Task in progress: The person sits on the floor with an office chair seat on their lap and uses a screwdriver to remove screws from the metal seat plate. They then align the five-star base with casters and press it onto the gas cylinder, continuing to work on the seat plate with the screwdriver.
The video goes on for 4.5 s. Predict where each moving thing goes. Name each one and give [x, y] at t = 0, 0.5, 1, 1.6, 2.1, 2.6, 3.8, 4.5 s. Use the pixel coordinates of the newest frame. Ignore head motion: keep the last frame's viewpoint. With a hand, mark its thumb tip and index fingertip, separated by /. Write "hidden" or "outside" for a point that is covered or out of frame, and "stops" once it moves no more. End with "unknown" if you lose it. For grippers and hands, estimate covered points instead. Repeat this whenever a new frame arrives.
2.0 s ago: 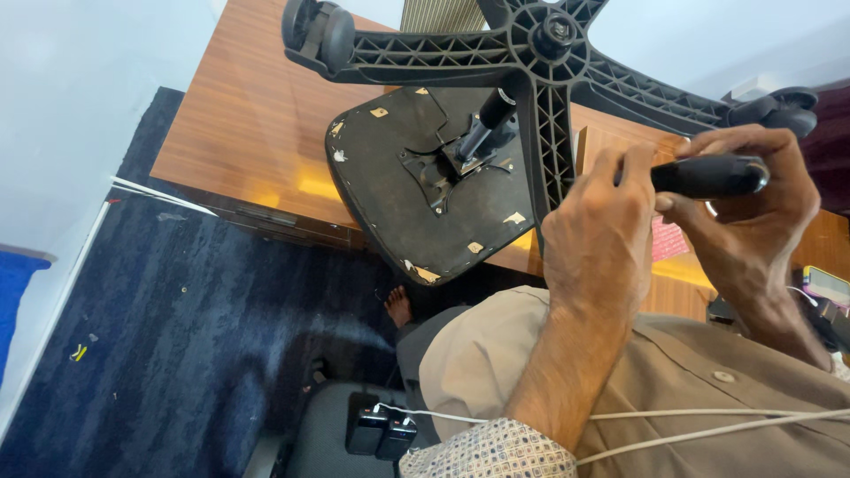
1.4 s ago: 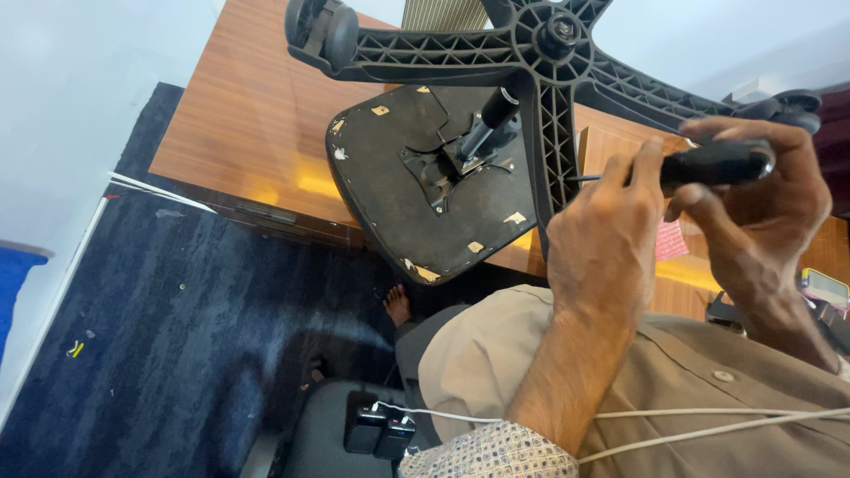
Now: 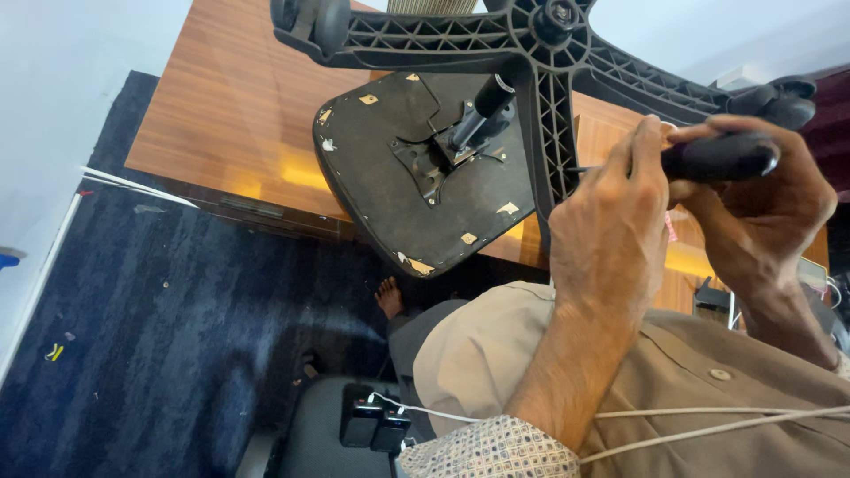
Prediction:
left hand: [669, 206]/[647, 120] [660, 186]/[648, 113] [647, 193]/[643, 126] [656, 181]/[652, 123] [654, 193]/[647, 120] [652, 191]/[651, 129] [644, 189]/[644, 126] [668, 188]/[651, 128]

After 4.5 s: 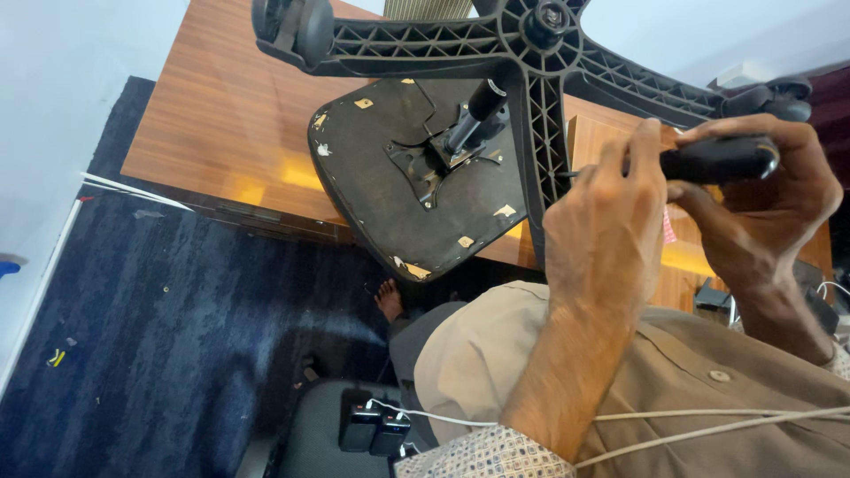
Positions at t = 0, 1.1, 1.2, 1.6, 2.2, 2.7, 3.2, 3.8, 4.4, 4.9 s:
black-handled screwdriver: [679, 163] [673, 158] [675, 166] [673, 155] [668, 158] [669, 150] [717, 153] [660, 150] [667, 147] [667, 155]
left hand: [668, 187]/[649, 126] [647, 191]/[640, 121] [647, 193]/[637, 129] [653, 197]/[641, 113] [650, 189]/[635, 114] [644, 194]/[635, 113] [676, 175]/[680, 130] [640, 182]/[632, 141] [657, 181]/[639, 123] [647, 192]/[641, 127]
right hand: [661, 179]/[717, 130] [657, 174]/[700, 118] [649, 185]/[697, 137] [670, 175]/[713, 109] [663, 179]/[704, 113] [671, 168]/[711, 107] [695, 170]/[764, 137] [666, 168]/[701, 113] [670, 176]/[711, 118] [667, 182]/[707, 122]

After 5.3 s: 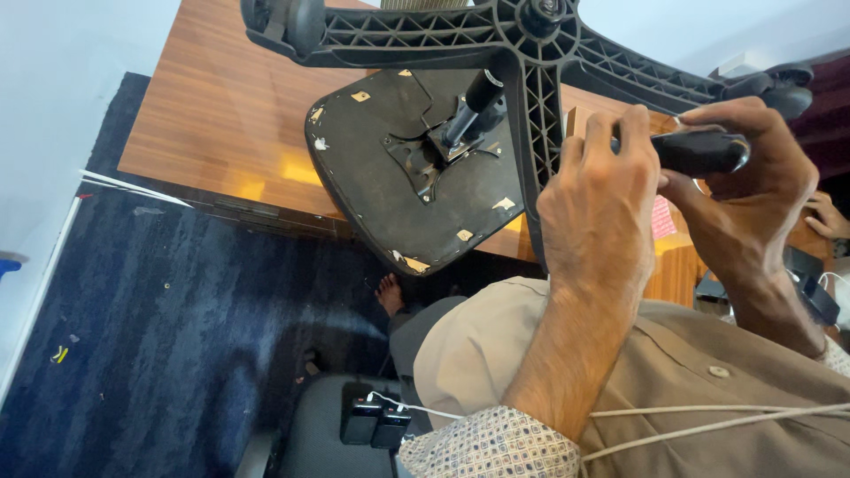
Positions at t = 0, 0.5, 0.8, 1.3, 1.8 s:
left hand: [664, 178]/[633, 124] [658, 183]/[633, 119] [648, 177]/[638, 102] [650, 185]/[637, 120] [646, 197]/[641, 121]
right hand: [643, 167]/[688, 116] [646, 169]/[695, 127] [673, 163]/[716, 101] [672, 171]/[715, 108] [668, 167]/[710, 116]

